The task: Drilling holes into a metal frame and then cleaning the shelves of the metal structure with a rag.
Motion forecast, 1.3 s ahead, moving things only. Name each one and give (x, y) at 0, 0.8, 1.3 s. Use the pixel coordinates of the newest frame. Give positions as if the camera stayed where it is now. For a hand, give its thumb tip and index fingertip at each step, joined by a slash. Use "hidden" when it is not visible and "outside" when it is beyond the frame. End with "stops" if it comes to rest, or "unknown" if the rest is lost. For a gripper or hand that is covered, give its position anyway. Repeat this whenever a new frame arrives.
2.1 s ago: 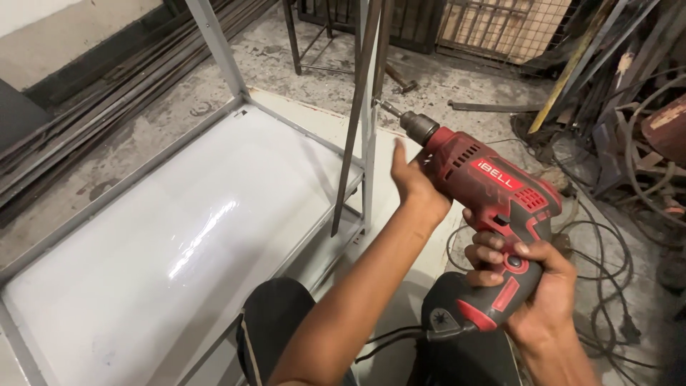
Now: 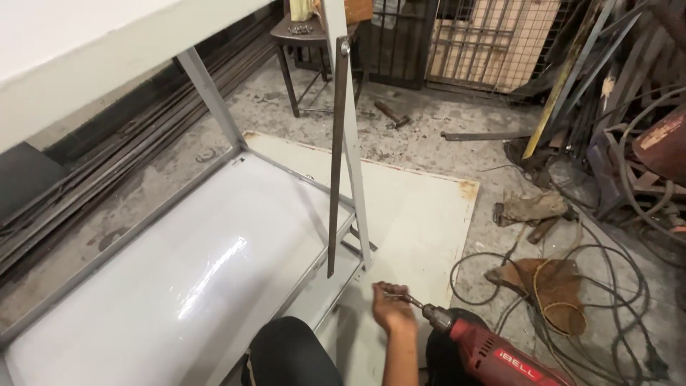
red electric drill: (504, 359) (500, 200) (498, 193)
left hand: (372, 285)/(383, 288) (447, 125)/(459, 131) (444, 116)/(455, 128)
right hand: (573, 384)/(531, 349) (534, 289)/(502, 229) (531, 281)/(492, 220)

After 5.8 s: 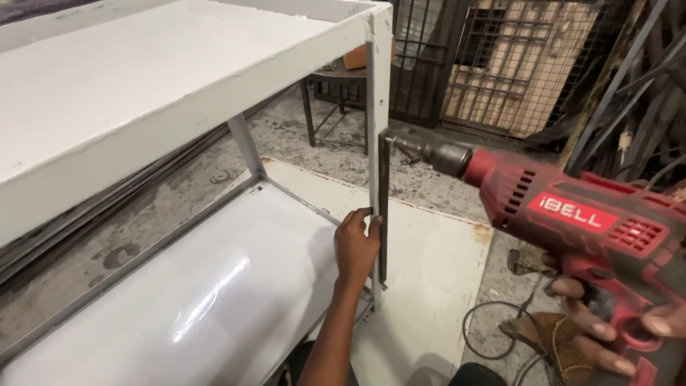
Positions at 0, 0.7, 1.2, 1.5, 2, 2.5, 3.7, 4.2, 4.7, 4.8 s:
red electric drill: hidden (603, 331) (567, 376) (561, 385) outside outside outside outside outside outside
long flat metal strip: (384, 209) (442, 282) (460, 340) stops
handful of silver screws: hidden (399, 313) (425, 286) (407, 274) (439, 311) outside outside outside outside hidden
left hand: (379, 218)/(371, 211) (391, 287)/(410, 292) (414, 259)/(430, 254) (397, 261)/(405, 260) (411, 285)/(446, 287) (474, 345)/(524, 365) outside outside outside outside

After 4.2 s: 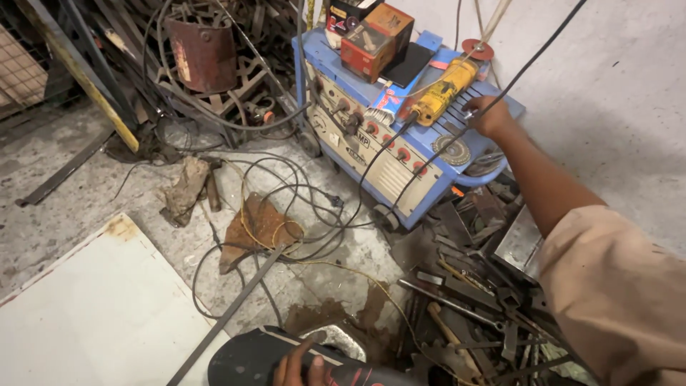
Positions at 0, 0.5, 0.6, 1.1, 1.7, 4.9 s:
red electric drill: (348, 376) outside outside (365, 280) (408, 267) hidden
dirty beige rag: (185, 190) (185, 190) (185, 190) (185, 190) (185, 190) outside
handful of silver screws: (469, 112) (453, 115) hidden hidden hidden hidden
left hand: (317, 357)/(310, 342) outside/(314, 367) outside (279, 360)/(258, 326) outside unknown
right hand: (471, 122)/(465, 109) (458, 203)/(457, 197) (395, 329)/(377, 303) (413, 298)/(413, 301) (402, 259)/(395, 267) outside

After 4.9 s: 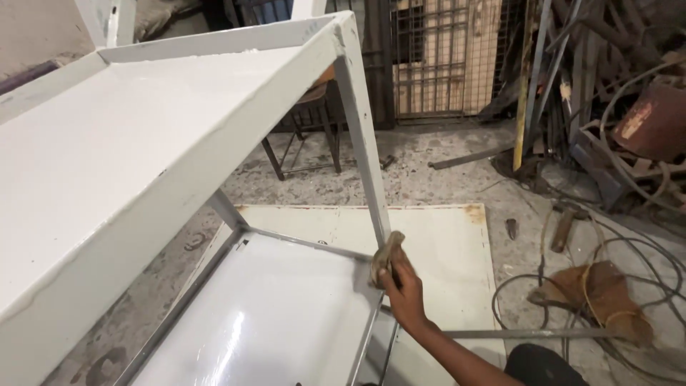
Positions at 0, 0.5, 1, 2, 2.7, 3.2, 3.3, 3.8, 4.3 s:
dirty beige rag: (385, 258) (389, 265) (341, 160) outside outside outside outside (375, 339) (376, 374)
right hand: (383, 271)/(392, 249) (394, 258)/(393, 241) (362, 174)/(377, 134) outside (357, 369)/(365, 374) (365, 383)/outside outside (381, 332)/(378, 332) (384, 348)/(384, 345)

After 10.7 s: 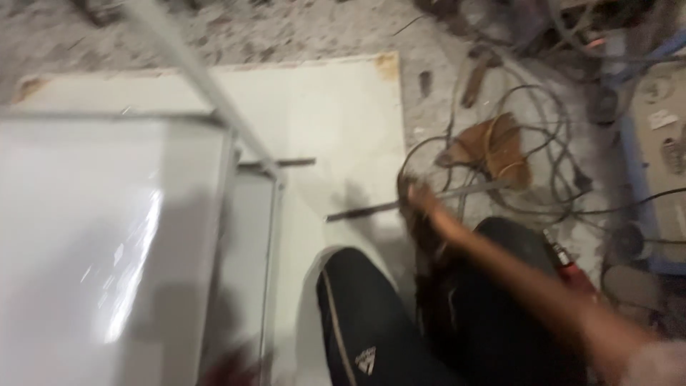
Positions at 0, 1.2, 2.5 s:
long flat metal strip: (413, 202) (371, 83) (381, 123)
flat metal strip: (281, 163) (320, 125) (392, 126)
dirty beige rag: (418, 220) hidden (381, 266)
right hand: (412, 196)/(422, 184) (407, 123)/(408, 111) outside

